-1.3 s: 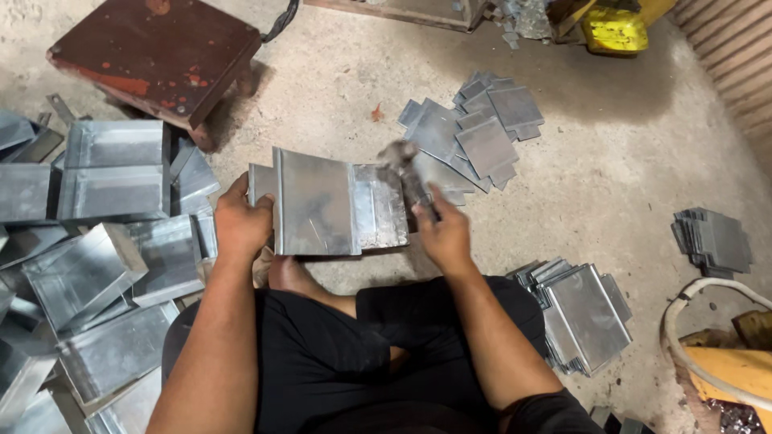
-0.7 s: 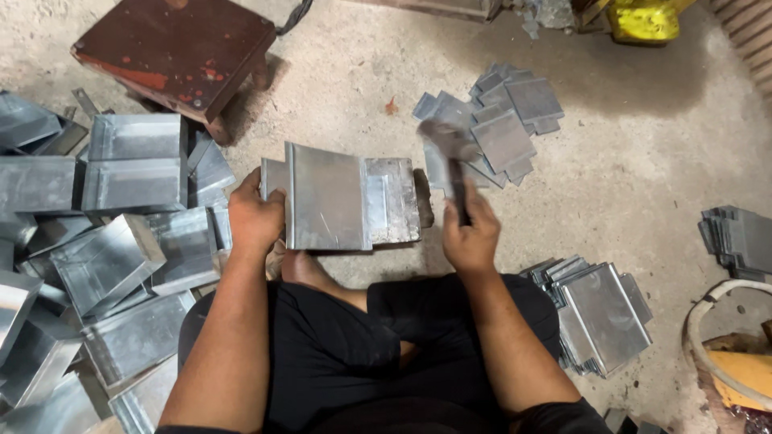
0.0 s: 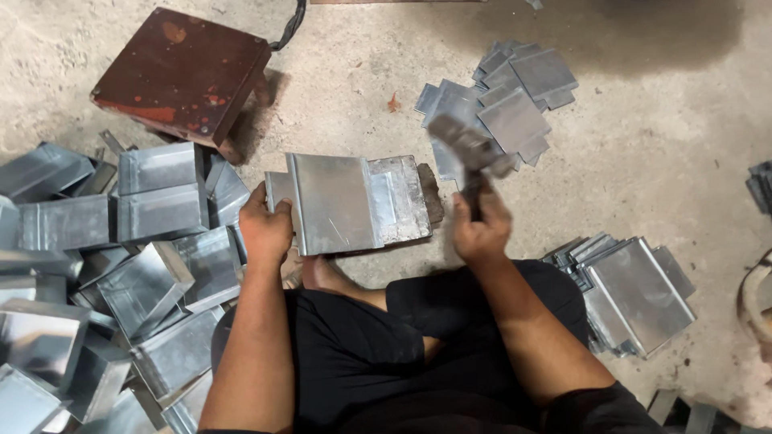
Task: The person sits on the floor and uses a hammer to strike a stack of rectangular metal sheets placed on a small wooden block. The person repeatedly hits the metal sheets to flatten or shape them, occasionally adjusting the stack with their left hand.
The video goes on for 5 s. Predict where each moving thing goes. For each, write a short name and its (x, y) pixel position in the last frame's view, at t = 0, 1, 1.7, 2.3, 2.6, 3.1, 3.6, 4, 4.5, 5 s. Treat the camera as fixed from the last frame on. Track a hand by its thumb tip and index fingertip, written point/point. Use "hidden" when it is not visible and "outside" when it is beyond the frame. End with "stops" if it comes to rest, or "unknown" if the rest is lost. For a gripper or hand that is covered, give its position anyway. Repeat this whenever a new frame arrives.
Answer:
dark-handled hammer: (470, 164) (471, 157) (407, 194) (412, 187) (442, 177) (456, 173) (455, 178) (473, 147) (441, 160) (435, 167)
metal sheet with folded edges: (332, 204) (327, 203) (326, 200) (325, 203) (323, 201) (323, 202) (323, 199) (319, 199) stops
left hand: (285, 200)/(273, 180) (281, 200)/(271, 182) (278, 199)/(272, 182) (274, 197)/(264, 181) (273, 198)/(265, 183) (272, 198)/(266, 182) (272, 196)/(263, 180) (267, 194)/(260, 179) (265, 194)/(260, 178) (262, 193)/(253, 176)
right hand: (456, 199)/(461, 186) (458, 198)/(464, 181) (425, 215)/(426, 191) (428, 217)/(430, 191) (439, 205)/(448, 185) (445, 203)/(453, 185) (447, 209)/(453, 194) (465, 194)/(477, 172) (450, 205)/(458, 181) (444, 205)/(453, 182)

